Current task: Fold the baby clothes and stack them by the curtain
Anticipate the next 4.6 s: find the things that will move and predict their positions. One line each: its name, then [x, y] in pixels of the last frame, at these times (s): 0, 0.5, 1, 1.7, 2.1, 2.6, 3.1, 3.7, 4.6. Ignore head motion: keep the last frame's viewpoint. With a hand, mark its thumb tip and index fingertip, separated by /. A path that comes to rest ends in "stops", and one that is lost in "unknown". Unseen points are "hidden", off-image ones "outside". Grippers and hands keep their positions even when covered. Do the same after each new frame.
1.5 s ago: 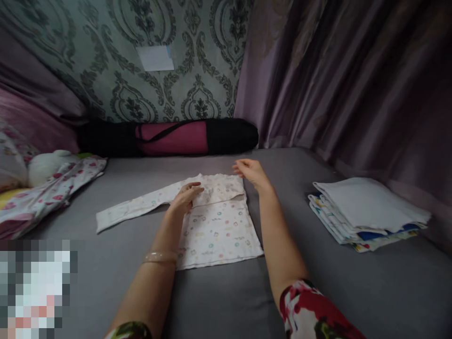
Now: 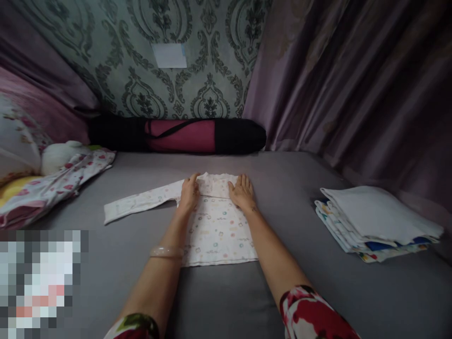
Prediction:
left hand: [197, 189]/[202, 175] [195, 190]/[202, 185] [209, 198]/[209, 189] [206, 220]/[199, 206] [205, 222]/[195, 207] [204, 222]/[195, 207] [205, 222]/[197, 208] [204, 222]/[195, 208] [191, 209]/[191, 204]
right hand: [230, 182]/[241, 176] [231, 183]/[241, 176] [215, 189]/[214, 180] [200, 191]/[201, 182] [190, 190]/[193, 179] [198, 186]/[201, 176] [214, 183]/[221, 175] [228, 183]/[235, 175] [217, 184]/[220, 174]

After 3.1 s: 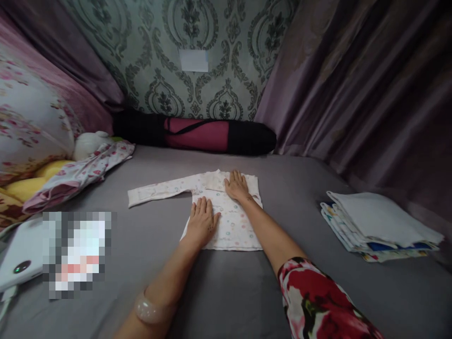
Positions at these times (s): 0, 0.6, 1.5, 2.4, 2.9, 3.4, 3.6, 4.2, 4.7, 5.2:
left hand: [218, 213]/[210, 201] [217, 214]/[208, 201] [206, 200]/[206, 197] [145, 188]/[140, 186] [165, 147]/[163, 149] [203, 159]/[203, 164] [182, 154]/[180, 161] [193, 154]/[201, 159] [197, 181]/[198, 178] [202, 179]/[199, 182]
right hand: [226, 179]/[232, 173] [239, 181]/[245, 175] [229, 181]/[231, 172] [198, 185]/[201, 176] [193, 187]/[198, 177] [195, 191]/[196, 176] [200, 187]/[201, 176] [243, 165]/[225, 176] [237, 176]/[238, 179] [244, 180]/[245, 181]

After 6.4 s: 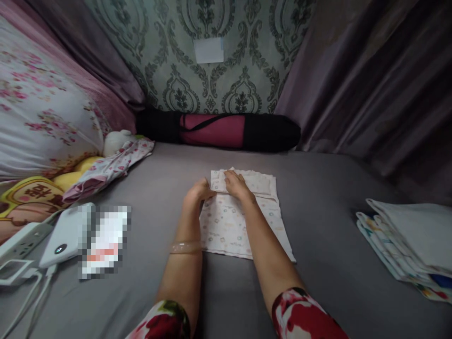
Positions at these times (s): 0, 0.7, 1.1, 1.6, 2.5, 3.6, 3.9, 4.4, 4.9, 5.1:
left hand: [214, 195]/[211, 191] [204, 192]/[206, 192] [221, 180]/[224, 174] [222, 182]/[218, 174] [223, 183]/[216, 174] [232, 187]/[232, 176] [226, 184]/[225, 176] [204, 224]/[212, 213] [192, 256]/[199, 250] [190, 252]/[199, 248]
right hand: [227, 180]/[222, 173] [213, 181]/[216, 174] [223, 182]/[226, 172] [225, 182]/[229, 173] [259, 189]/[265, 179] unknown

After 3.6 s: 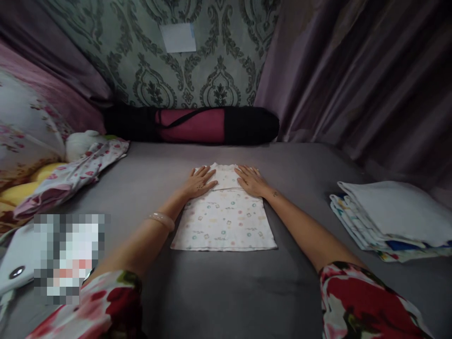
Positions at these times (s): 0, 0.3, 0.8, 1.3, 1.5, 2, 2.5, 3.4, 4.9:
white patterned long-sleeve baby shirt: [225, 207] [225, 207] [225, 207] [225, 207] [224, 207] [224, 208] [224, 206] [224, 185] [228, 181]
left hand: [216, 182]/[215, 171] [209, 180]/[207, 172] [187, 223]/[195, 211] [174, 257]/[183, 249] [172, 253]/[183, 247] [174, 251]/[183, 251] [172, 245]/[177, 239] [190, 177]/[193, 179] [200, 169]/[194, 168]

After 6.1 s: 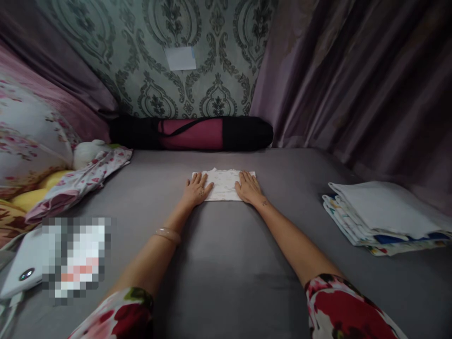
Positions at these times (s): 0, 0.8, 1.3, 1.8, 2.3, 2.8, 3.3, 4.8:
left hand: [212, 184]/[206, 175] [224, 184]/[223, 176] [223, 179]/[221, 170] [221, 177]/[218, 171] [218, 179]/[214, 173] [218, 182]/[213, 175] [213, 181]/[207, 174] [222, 184]/[217, 176]
right hand: [237, 183]/[241, 173] [227, 183]/[226, 174] [227, 178]/[228, 170] [227, 178]/[228, 170] [223, 180]/[222, 172] [227, 181]/[229, 172] [232, 181]/[236, 172] [229, 181]/[231, 173]

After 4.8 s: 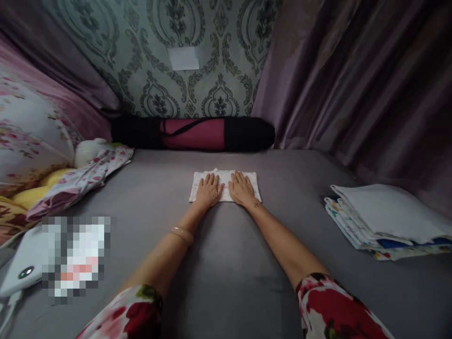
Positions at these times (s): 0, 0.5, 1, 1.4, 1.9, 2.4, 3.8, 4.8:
white patterned long-sleeve baby shirt: [225, 186] [225, 186] [225, 186] [225, 186] [226, 186] [226, 184] [230, 213] [230, 209]
left hand: [223, 185]/[218, 176] [221, 180]/[220, 173] [217, 178]/[220, 175] [208, 175]/[209, 173] [206, 176]/[207, 174] [202, 175]/[201, 176] [189, 225]/[204, 221] [230, 207]/[228, 195]
right hand: [230, 181]/[232, 173] [224, 181]/[224, 173] [227, 178]/[227, 171] [247, 176]/[241, 174] [246, 175]/[243, 174] [250, 173]/[249, 172] [269, 224]/[257, 223] [233, 207]/[230, 194]

